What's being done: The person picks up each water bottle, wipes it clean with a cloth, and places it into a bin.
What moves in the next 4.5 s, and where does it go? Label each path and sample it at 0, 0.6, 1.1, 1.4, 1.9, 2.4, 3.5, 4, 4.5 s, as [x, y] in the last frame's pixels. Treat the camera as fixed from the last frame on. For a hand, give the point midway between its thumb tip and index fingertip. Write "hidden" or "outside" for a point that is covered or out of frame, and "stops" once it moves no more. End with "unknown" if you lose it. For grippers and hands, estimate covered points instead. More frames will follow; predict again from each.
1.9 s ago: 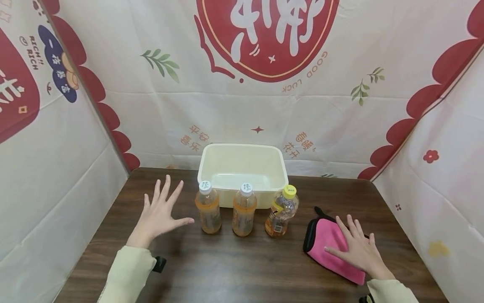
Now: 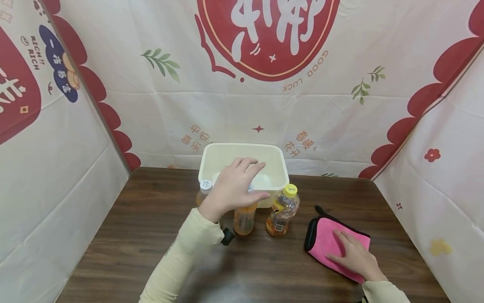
left hand: [275, 179] [293, 184] [296, 188] [295, 188] [295, 188] [295, 188] [295, 194] stops

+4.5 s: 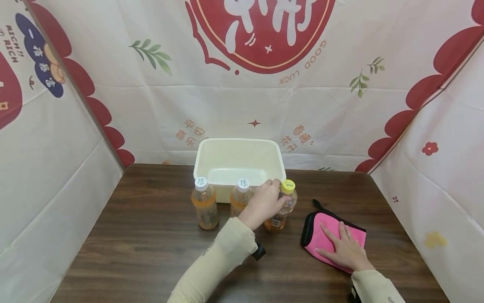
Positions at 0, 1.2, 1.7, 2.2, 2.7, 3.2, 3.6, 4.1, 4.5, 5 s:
pink cloth with black trim: [333, 240] [331, 237] [329, 233] [321, 220] [317, 217] [314, 216] [311, 214] [310, 211] [310, 207] [305, 205]
right hand: [327, 238] [331, 237] [334, 232] [328, 219] [325, 215] [322, 212] [319, 206] [318, 205] [319, 201] [313, 199]

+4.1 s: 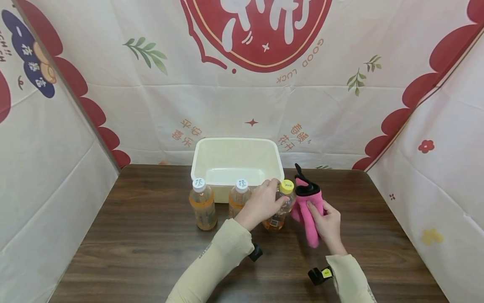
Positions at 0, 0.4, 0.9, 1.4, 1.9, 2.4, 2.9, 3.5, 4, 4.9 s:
pink cloth with black trim: [309, 210] [309, 206] [304, 205] [301, 205] [301, 208] [295, 223] [292, 229] [302, 212] [302, 207] [293, 232]
right hand: [317, 204] [318, 201] [312, 198] [307, 199] [308, 204] [301, 220] [297, 221] [309, 207] [308, 203] [296, 222]

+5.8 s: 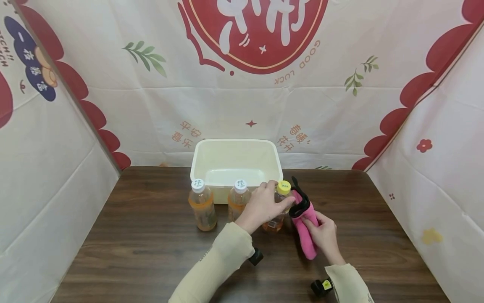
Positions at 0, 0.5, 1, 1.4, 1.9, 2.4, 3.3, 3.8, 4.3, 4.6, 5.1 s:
pink cloth with black trim: [304, 221] [306, 217] [310, 213] [306, 206] [299, 208] [291, 232] [298, 219] [298, 206] [294, 224] [289, 235] [295, 228]
right hand: [312, 215] [313, 212] [317, 208] [313, 202] [305, 204] [295, 223] [304, 213] [305, 203] [299, 220] [293, 226] [299, 221]

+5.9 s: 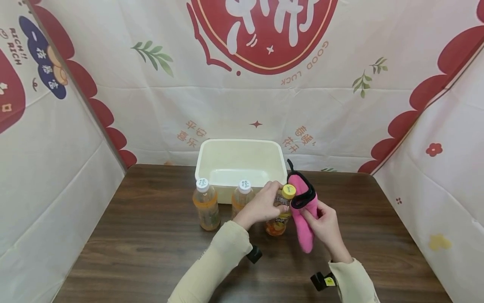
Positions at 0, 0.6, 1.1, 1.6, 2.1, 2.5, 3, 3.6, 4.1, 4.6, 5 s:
pink cloth with black trim: [303, 211] [294, 235] [295, 237] [302, 233] [313, 221] [309, 210] [305, 211] [298, 232] [298, 239] [308, 212] [307, 213]
right hand: [309, 208] [298, 226] [298, 227] [308, 227] [321, 215] [316, 204] [311, 207] [304, 226] [302, 229] [313, 206] [312, 210]

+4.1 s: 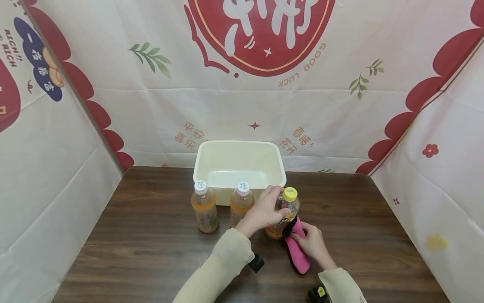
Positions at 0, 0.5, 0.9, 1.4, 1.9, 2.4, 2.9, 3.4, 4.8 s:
pink cloth with black trim: [296, 240] [307, 213] [305, 214] [297, 241] [303, 226] [305, 210] [298, 231] [295, 240] [314, 215]
right hand: [300, 230] [311, 208] [310, 212] [298, 231] [309, 221] [311, 205] [304, 225] [299, 230] [322, 212]

